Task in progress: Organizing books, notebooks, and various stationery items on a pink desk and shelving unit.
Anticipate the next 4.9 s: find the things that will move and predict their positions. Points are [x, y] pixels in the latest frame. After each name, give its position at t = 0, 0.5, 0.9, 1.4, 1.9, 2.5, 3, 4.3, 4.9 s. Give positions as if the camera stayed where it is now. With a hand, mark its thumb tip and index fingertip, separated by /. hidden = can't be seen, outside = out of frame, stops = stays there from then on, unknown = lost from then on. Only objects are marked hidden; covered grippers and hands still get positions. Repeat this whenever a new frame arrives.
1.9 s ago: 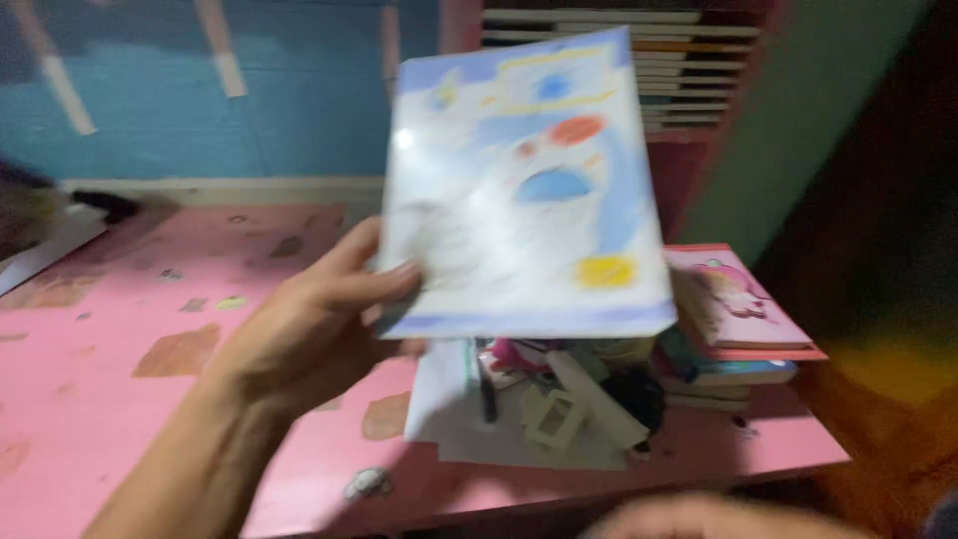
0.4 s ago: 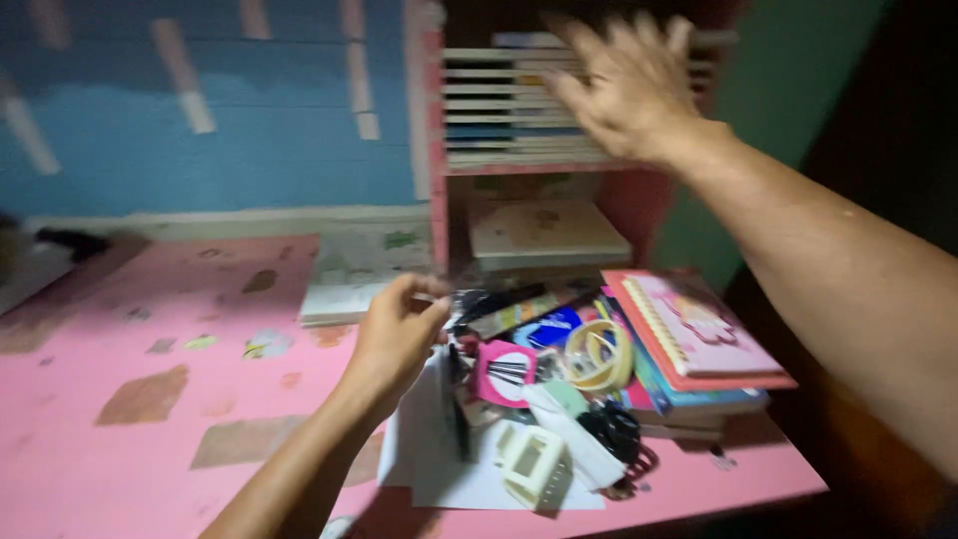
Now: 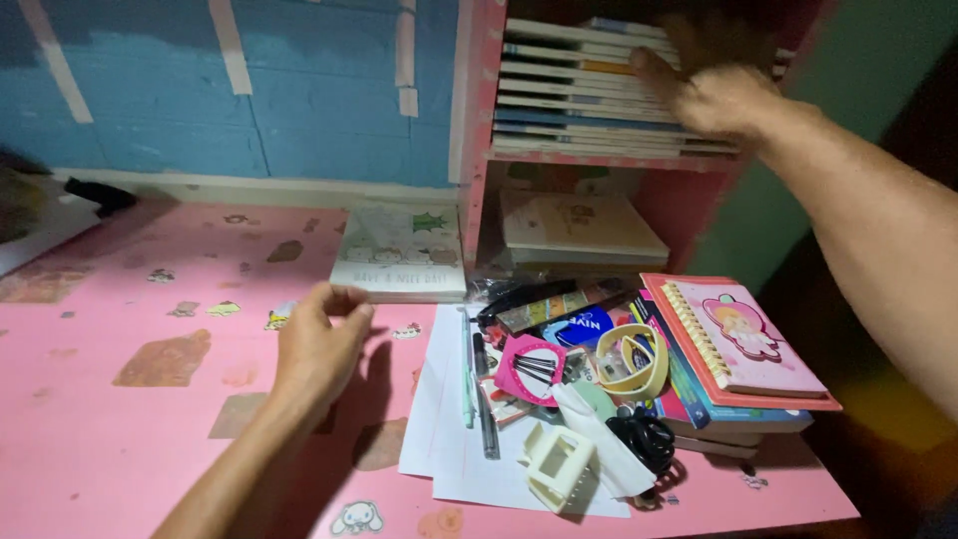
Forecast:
white 'Have a nice day' cat notebook: [400, 249] [408, 243] [411, 236] [389, 264] [575, 150] [705, 43] [607, 5] hidden hidden
left hand: [367, 309]/[365, 299] [379, 259]/[335, 269] [368, 244]/[354, 253] [332, 300]/[339, 283] [537, 262]/[527, 194] [632, 276]/[625, 253] [511, 340]/[515, 319] [403, 324]/[406, 310] [397, 258]/[355, 258]
right hand: [645, 66]/[694, 95] [630, 84]/[679, 84] [628, 83]/[652, 88] [646, 100]/[691, 122] [669, 260]/[620, 235] [836, 58]/[790, 63] outside [557, 92]/[600, 48] [556, 107]/[585, 23]

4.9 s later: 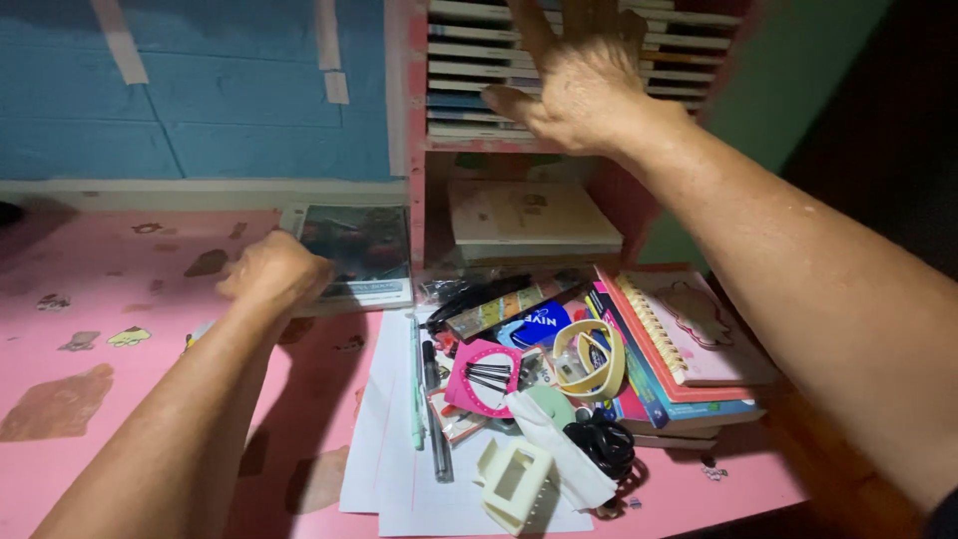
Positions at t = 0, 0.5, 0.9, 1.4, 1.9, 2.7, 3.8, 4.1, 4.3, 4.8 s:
dark blue notebook with red fruit cover: [347, 255] [333, 224] [251, 222] [549, 193] [677, 5] hidden outside stops
green and white notebook with starburst: hidden [311, 300] [311, 300] [311, 300] [311, 300] [311, 300] [345, 256] [336, 253] [331, 262] [304, 287]
left hand: [332, 266]/[285, 269] [280, 227]/[284, 241] [227, 289]/[221, 218] [470, 260]/[455, 218] [557, 28]/[565, 22] [583, 145]/[565, 192] [292, 260]/[275, 270] [286, 267]/[296, 278] [287, 268]/[293, 281] [260, 309]/[262, 304]
right hand: [492, 92]/outside [495, 90]/outside [523, 115]/outside [722, 215]/[641, 208] outside/[847, 18] unknown

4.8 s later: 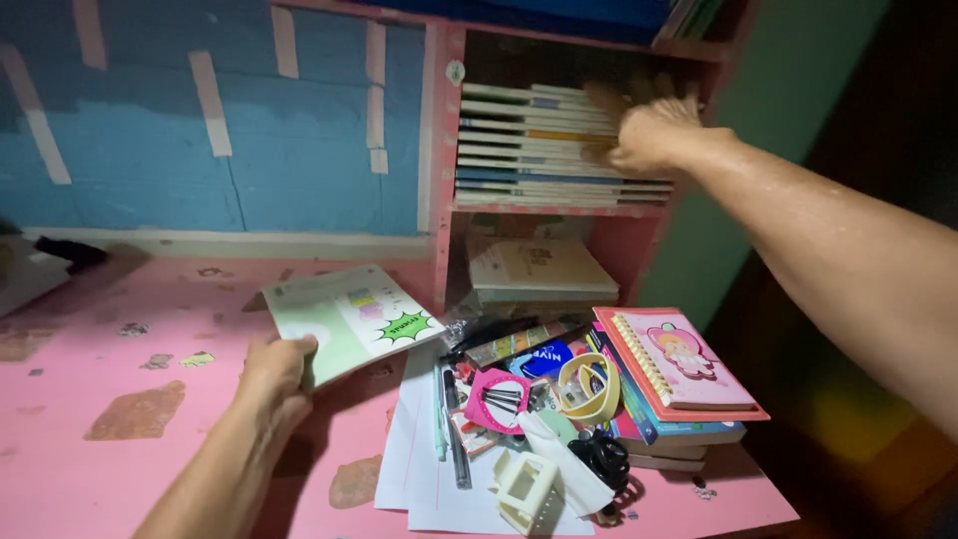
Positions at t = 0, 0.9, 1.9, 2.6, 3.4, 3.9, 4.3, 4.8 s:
dark blue notebook with red fruit cover: [576, 91] [628, 90] hidden hidden hidden hidden hidden hidden
green and white notebook with starburst: [352, 319] [683, 234] [657, 104] [625, 79] hidden hidden hidden hidden
pink spiral notebook with red notebook: [680, 358] [680, 358] [680, 358] [680, 358] [686, 357] [699, 354] [675, 331] [367, 297]
pale yellow looped band: [588, 386] [588, 386] [588, 386] [588, 386] [629, 387] [554, 368] [546, 372] [536, 377]
left hand: [310, 340]/[310, 337] [537, 256]/[537, 232] [576, 95]/[576, 102] [550, 73]/[531, 104] [633, 408]/[625, 378] [578, 392]/[566, 359] [616, 351]/[612, 358] [337, 308]/[342, 321]
right hand: [620, 156]/[642, 152] [736, 256]/[682, 249] [793, 102]/[714, 95] [859, 371]/[819, 350] [751, 398]/[728, 386] [767, 395]/[758, 378] [767, 371]/[742, 346] [708, 370]/[717, 338]

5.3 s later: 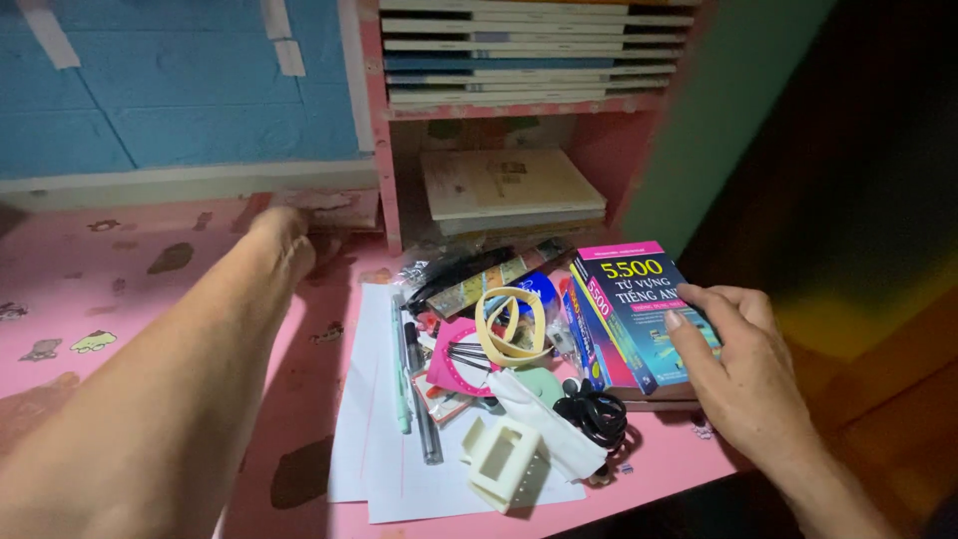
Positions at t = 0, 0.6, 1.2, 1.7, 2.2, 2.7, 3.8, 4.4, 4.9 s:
pink spiral notebook with red notebook: [325, 207] [303, 217] [311, 209] [312, 211] [294, 241] stops
teal and pink 5500 vocabulary book: [647, 314] [639, 319] [638, 315] [644, 313] [702, 310] [312, 470] [310, 195] [269, 221] [269, 221]
yellow paperback with red truck: hidden hidden hidden hidden [691, 430] [691, 430] [650, 306] [657, 309] [681, 285]
left hand: [290, 207]/[322, 208] [310, 237]/[292, 266] [300, 232]/[250, 213] [273, 239]/[245, 243] [359, 266]/[376, 276] [208, 394]/[239, 411] [241, 212]/[256, 217] [312, 289]/[322, 282] [535, 320]/[545, 327]
right hand: [680, 326]/[687, 297] [661, 339]/[681, 298] [635, 363]/[682, 300] [623, 384]/[682, 293] [696, 396]/[757, 259] outside/[471, 324] [639, 372]/[699, 289] [662, 362]/[706, 299] [714, 359]/[740, 260]

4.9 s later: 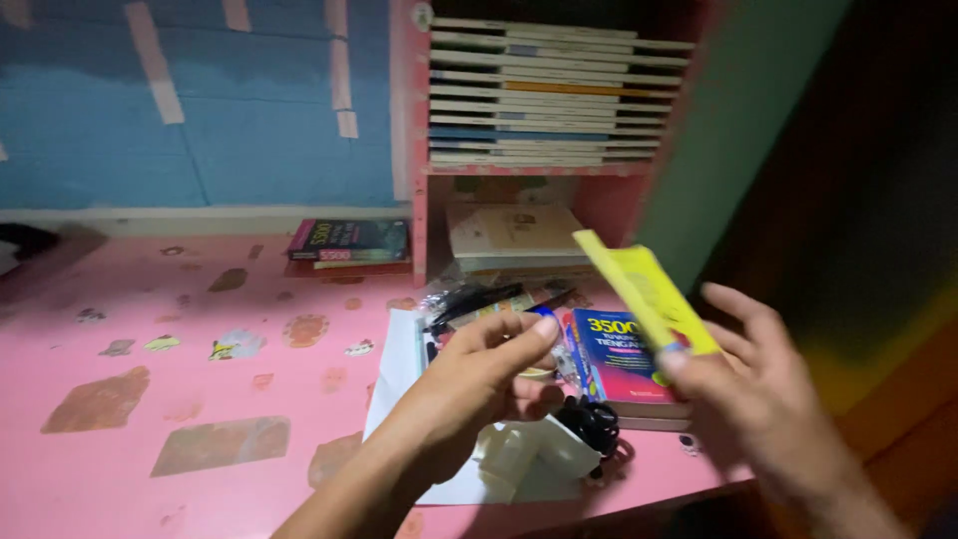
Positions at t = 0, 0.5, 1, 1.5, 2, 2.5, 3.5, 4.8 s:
yellow paperback with red truck: [651, 307] [533, 363] [517, 350] [504, 343] [527, 308] [516, 306] [567, 323] [497, 332]
left hand: [542, 326]/[549, 336] [458, 339]/[458, 311] [440, 351]/[436, 308] [424, 331]/[451, 330] [435, 263]/[462, 250] [418, 272]/[456, 252] [462, 352]/[492, 321] [395, 349]/[441, 313]
right hand: [681, 371]/[706, 299] [559, 468]/[598, 311] [607, 381]/[578, 351] [635, 356]/[574, 341] [652, 359]/[589, 338] [643, 359]/[577, 350] [684, 379]/[615, 334] [611, 357]/[542, 357]

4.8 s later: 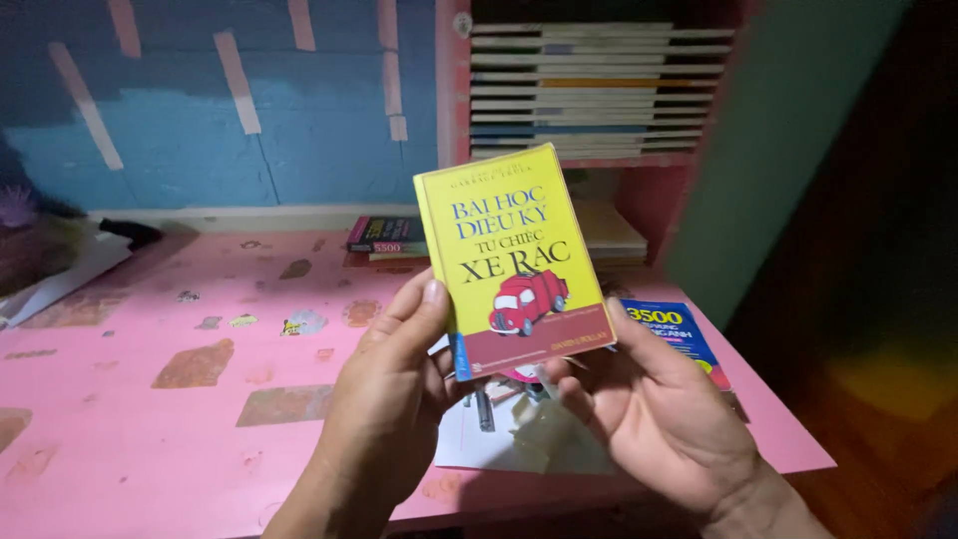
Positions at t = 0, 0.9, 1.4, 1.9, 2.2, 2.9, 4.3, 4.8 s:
yellow paperback with red truck: [512, 260] [416, 304] [405, 296] [420, 307] [445, 262] [423, 308] [418, 285] [415, 274]
left hand: [434, 292]/[473, 267] [420, 444]/[444, 427] unknown
right hand: [625, 308]/[563, 310] [521, 331]/[476, 330] [516, 330]/[469, 328] [534, 330]/[503, 329] [535, 310]/[505, 311] [554, 351]/[530, 341] [614, 323]/[570, 314] [627, 325]/[584, 306]

